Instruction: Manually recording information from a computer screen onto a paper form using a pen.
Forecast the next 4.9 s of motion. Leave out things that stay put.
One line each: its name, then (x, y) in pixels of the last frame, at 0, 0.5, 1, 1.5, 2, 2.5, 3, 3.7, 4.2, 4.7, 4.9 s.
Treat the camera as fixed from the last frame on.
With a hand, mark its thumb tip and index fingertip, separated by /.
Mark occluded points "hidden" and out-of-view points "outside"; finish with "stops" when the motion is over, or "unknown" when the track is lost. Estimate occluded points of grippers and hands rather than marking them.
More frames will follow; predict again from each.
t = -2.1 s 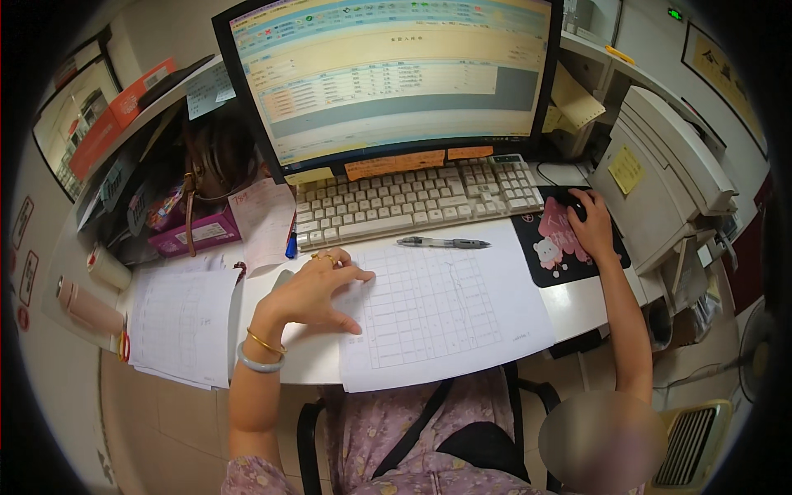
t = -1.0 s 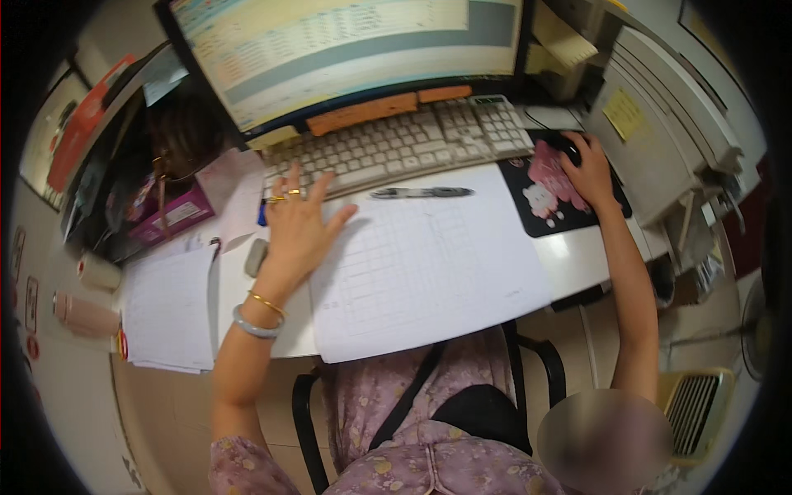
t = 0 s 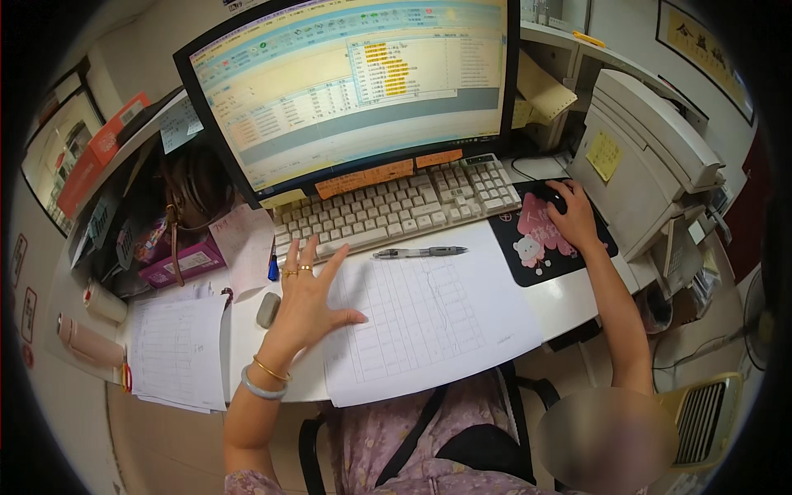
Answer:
black and clear pen: (421, 252) (421, 252) (421, 252) (421, 252) (421, 252) (421, 252) (421, 252) (421, 252) (421, 252) (417, 297) (394, 327)
right hand: (548, 207)/(548, 183) (549, 207)/(550, 184) (550, 205)/(550, 183) (550, 202)/(550, 177) (513, 190)/(502, 173) (546, 206)/(548, 181) (547, 205)/(547, 185) (547, 203)/(548, 184) (451, 254)/(449, 240) (375, 351)/(379, 342) (354, 369)/(372, 361)

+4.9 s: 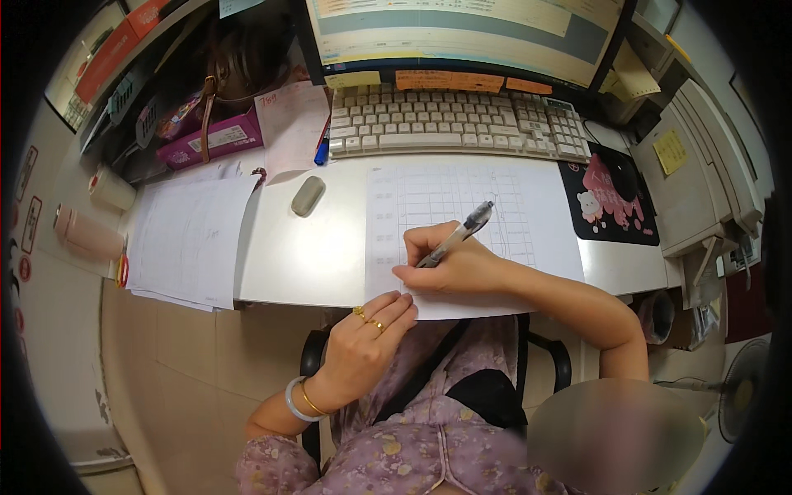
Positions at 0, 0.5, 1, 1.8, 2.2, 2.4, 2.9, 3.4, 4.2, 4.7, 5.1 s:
black and clear pen: (452, 241) (451, 244) (501, 306) (550, 285) (543, 299) (551, 296) (572, 274) (535, 250) (521, 255) (527, 255) (532, 255)
paper form with a printed table: (470, 241) (471, 239) (465, 239) (370, 234) (213, 259) (205, 246) (202, 238) (202, 238) (221, 244) (245, 246) (245, 246)
stack of white papers: (188, 241) (188, 241) (188, 241) (188, 241) (188, 241) (188, 241) (188, 241) (148, 205) (138, 211) (139, 224) (139, 224)
left hand: (401, 326)/(405, 309) (400, 328)/(405, 313) (392, 324)/(397, 309) (237, 211)/(251, 196) (133, 281)/(130, 268) (149, 289)/(146, 266) (120, 253)/(120, 248) (145, 207)/(137, 218) (157, 229)/(139, 228) (123, 233)/(111, 244) (133, 267)/(115, 267)
right hand: (398, 278)/(418, 274) (397, 274)/(424, 273) (479, 326)/(480, 291) (512, 306)/(534, 260) (514, 327)/(526, 279) (520, 322)/(532, 277) (541, 282)/(551, 241) (500, 265)/(509, 219) (494, 274)/(497, 231) (503, 269)/(500, 229) (504, 263)/(508, 227)

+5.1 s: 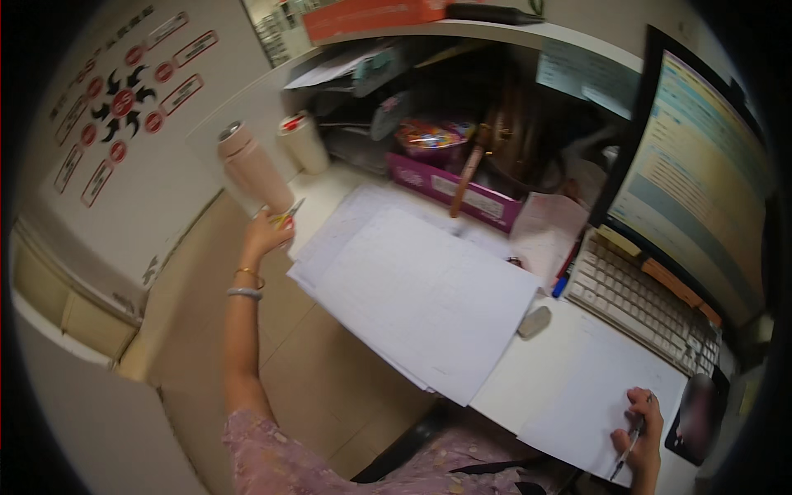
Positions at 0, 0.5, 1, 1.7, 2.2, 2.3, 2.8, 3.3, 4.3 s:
red and yellow scissors: (285, 217) (490, 152) hidden hidden hidden hidden hidden hidden hidden
pink thermos cup lid: (234, 139) (234, 139) (234, 139) (234, 139) (234, 139) (234, 139) (231, 139) (229, 127) (303, 221)
left hand: (290, 232)/(268, 216) (468, 177)/(444, 131) (566, 123)/(569, 113) (576, 100)/(579, 83) (564, 97)/(565, 83) (565, 115)/(565, 99) (236, 146)/(209, 150) (241, 124)/(213, 122) (239, 144)/(206, 144)
right hand: (611, 439)/(630, 414) (601, 441)/(622, 418) (598, 441)/(620, 419) (598, 442)/(620, 418) (595, 440)/(616, 416) (598, 440)/(619, 417) (609, 436)/(627, 414) (613, 435)/(630, 413) (613, 431)/(625, 408)

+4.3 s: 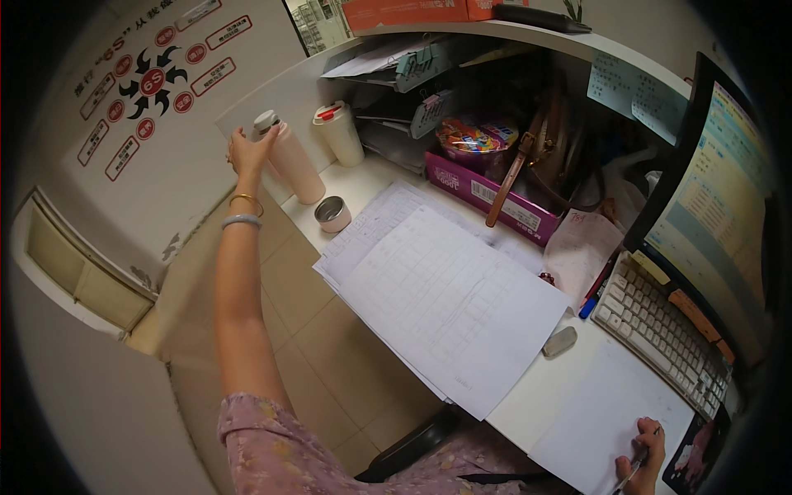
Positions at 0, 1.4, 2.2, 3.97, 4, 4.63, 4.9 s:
pink thermos bottle: (292, 162) (294, 163) (258, 207) (253, 189) stops
left hand: (270, 129)/(236, 127) (298, 152)/(281, 140) (264, 222)/(249, 188) (259, 196)/(272, 174) (259, 195)/(272, 174) (257, 202)/(271, 172) (258, 209)/(272, 174)

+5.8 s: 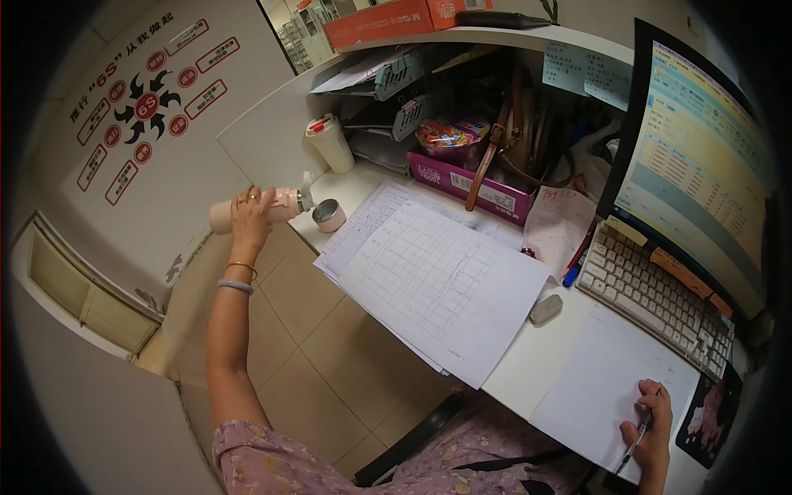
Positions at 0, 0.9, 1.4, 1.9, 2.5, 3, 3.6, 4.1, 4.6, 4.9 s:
pink thermos bottle: (257, 210) (268, 225) (259, 181) (288, 170) (294, 165) stops
left hand: (263, 226)/(268, 192) (276, 238)/(267, 204) (264, 171)/(236, 165) (293, 161)/(266, 154) (290, 136)/(251, 130) (284, 142)/(261, 121) (276, 160)/(249, 124) (286, 138)/(254, 135) (281, 141)/(262, 121) (282, 141)/(264, 121)

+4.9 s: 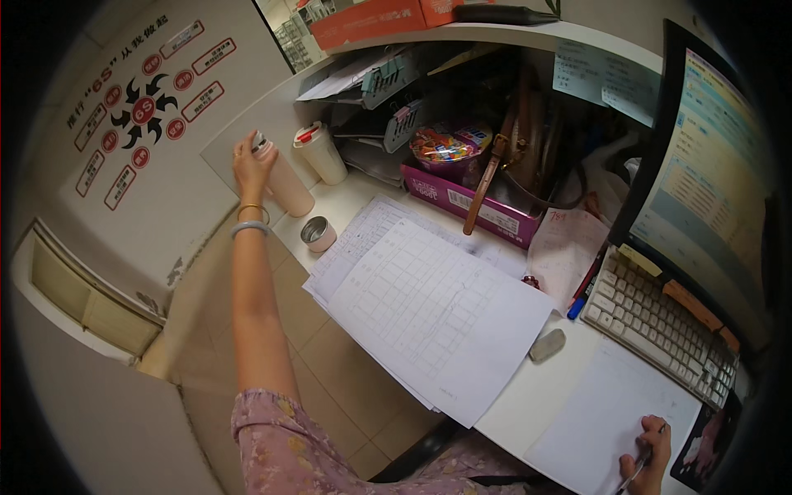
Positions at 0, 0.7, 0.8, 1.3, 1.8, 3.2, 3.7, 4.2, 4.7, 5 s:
black and clear pen: (639, 465) (633, 469) (632, 468) (624, 469) (631, 463) (634, 414) stops
left hand: (271, 153)/(250, 132) (289, 163)/(247, 154) (283, 166)/(240, 160) (268, 139)/(256, 132) (509, 457)/(477, 449) outside (568, 471)/(590, 439) (538, 483)/(593, 455) (537, 464)/(597, 456) (538, 461)/(598, 455)
right hand: (622, 457)/(636, 436) (615, 462)/(638, 441) (615, 460)/(636, 439) (611, 455)/(630, 438) (622, 448)/(638, 433) (642, 423)/(653, 408) unknown

